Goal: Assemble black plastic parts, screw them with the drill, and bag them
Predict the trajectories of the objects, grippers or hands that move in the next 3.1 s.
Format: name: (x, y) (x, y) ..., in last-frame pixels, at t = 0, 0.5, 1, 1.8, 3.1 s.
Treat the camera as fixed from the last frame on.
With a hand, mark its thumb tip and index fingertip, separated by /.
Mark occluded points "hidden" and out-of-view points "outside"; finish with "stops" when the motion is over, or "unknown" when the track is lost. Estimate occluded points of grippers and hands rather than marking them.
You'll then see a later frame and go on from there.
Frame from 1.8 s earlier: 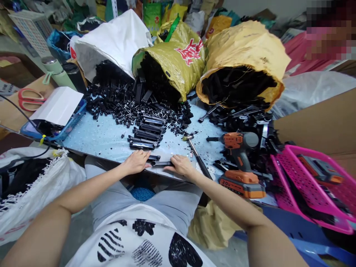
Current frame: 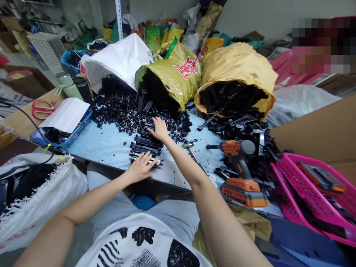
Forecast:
batch of black plastic assemblies: (147, 145) (146, 148) (146, 150) (146, 150) (138, 154)
left hand: (152, 174)/(156, 159) (153, 175)/(150, 154) (169, 144)/(163, 134) (171, 147)/(163, 135) (161, 161)/(156, 148)
right hand: (149, 128)/(153, 120) (150, 131)/(153, 124) (230, 161)/(236, 161) unknown

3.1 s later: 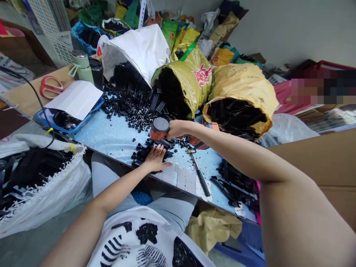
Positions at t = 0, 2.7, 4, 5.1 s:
batch of black plastic assemblies: (149, 153) (159, 150) (156, 151) (163, 151)
left hand: (172, 164)/(166, 150) (159, 169)/(158, 155) stops

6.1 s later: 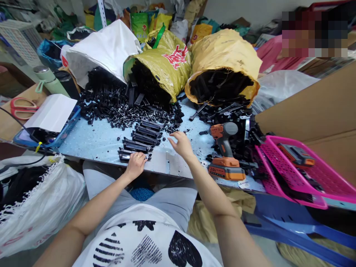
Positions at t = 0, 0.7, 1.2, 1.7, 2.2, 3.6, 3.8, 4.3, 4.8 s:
black hinged plastic assembly: (144, 139) (143, 140) (153, 144) (163, 169) (156, 163) (149, 162) (150, 163) (148, 141) (146, 137)
left hand: (146, 159)/(147, 158) (142, 153)/(142, 149) (148, 135)/(145, 141) (148, 154)/(149, 162) (146, 167)/(143, 162) (147, 165)/(145, 163) (150, 167)/(149, 166) (150, 153)/(145, 142) (145, 153)/(140, 137)
right hand: (170, 138)/(170, 136) (148, 144)/(148, 140) (160, 128)/(150, 134) unknown

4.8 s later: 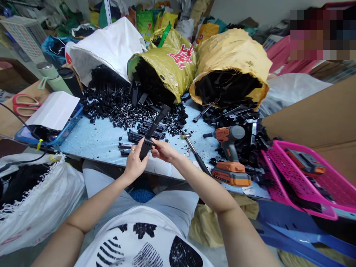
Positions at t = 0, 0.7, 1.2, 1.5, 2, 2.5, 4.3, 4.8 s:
batch of black plastic assemblies: (139, 136) (139, 136) (139, 136) (139, 136) (139, 136) (145, 138) outside (14, 187)
black hinged plastic assembly: (149, 139) (149, 140) (147, 140) (146, 158) (156, 198) (140, 148) hidden hidden
left hand: (148, 155)/(143, 138) (149, 157)/(143, 140) (143, 156)/(141, 140) (140, 163)/(145, 156) (134, 185)/(142, 186) (146, 153)/(143, 141) unknown
right hand: (153, 137)/(154, 148) (155, 142)/(153, 151) (150, 139)/(151, 151) (155, 158)/(159, 152) (174, 187)/(164, 185) (153, 130)/(149, 126) outside (19, 161)/(21, 141)

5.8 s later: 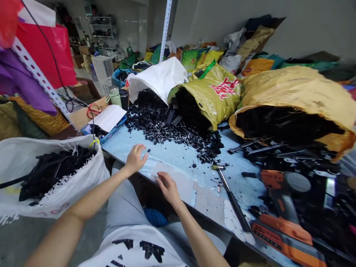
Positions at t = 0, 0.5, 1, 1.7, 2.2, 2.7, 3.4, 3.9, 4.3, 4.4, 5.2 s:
handful of small black plastic clips: (131, 119) (138, 117) (136, 123) (147, 140) stops
short black plastic clip: hidden hidden hidden hidden hidden (163, 158) (164, 169) (176, 168) (178, 166) (177, 165) (166, 173)
black pronged plastic piece: hidden hidden hidden hidden hidden (190, 136) (179, 181) (182, 177) (184, 173) (181, 173) (177, 185)
left hand: (146, 154)/(147, 148) (139, 111)/(132, 110) (148, 116)/(141, 118) (171, 158)/(171, 152) (175, 165)/(175, 162) (162, 161)/(162, 157) (168, 171)/(166, 166) (175, 169)/(179, 164) (176, 170)/(181, 163) (176, 168)/(179, 160) (173, 178)/(180, 177)
right hand: (160, 178)/(157, 174) (188, 192)/(189, 187) unknown

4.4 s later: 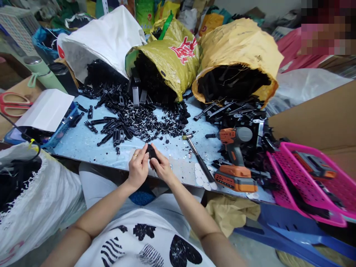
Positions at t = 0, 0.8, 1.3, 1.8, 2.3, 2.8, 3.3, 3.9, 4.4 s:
short black plastic clip: (148, 149) (141, 158) (135, 158) (135, 158) (133, 160) (131, 160) (136, 169) stops
black pronged plastic piece: (154, 155) (154, 165) (149, 157) (149, 157) (149, 160) (147, 160) (142, 160) stops
long black plastic arm: hidden (186, 106) (169, 153) (166, 166) (161, 166) (158, 163) (162, 161) stops
left hand: (145, 155)/(148, 144) (148, 161)/(155, 158) (150, 160)/(152, 154) (152, 160)/(154, 155) (157, 171)/(154, 156) (156, 168)/(153, 158) (121, 146)/(120, 144) (124, 159)/(126, 161) (130, 159)/(130, 162)
right hand: (152, 158)/(151, 143) (185, 108)/(192, 103) (177, 158)/(174, 152) (170, 169)/(172, 164) (161, 168)/(164, 164) (162, 165)/(164, 162) (167, 140)/(166, 138) (154, 156)/(155, 157) (157, 167)/(152, 156)

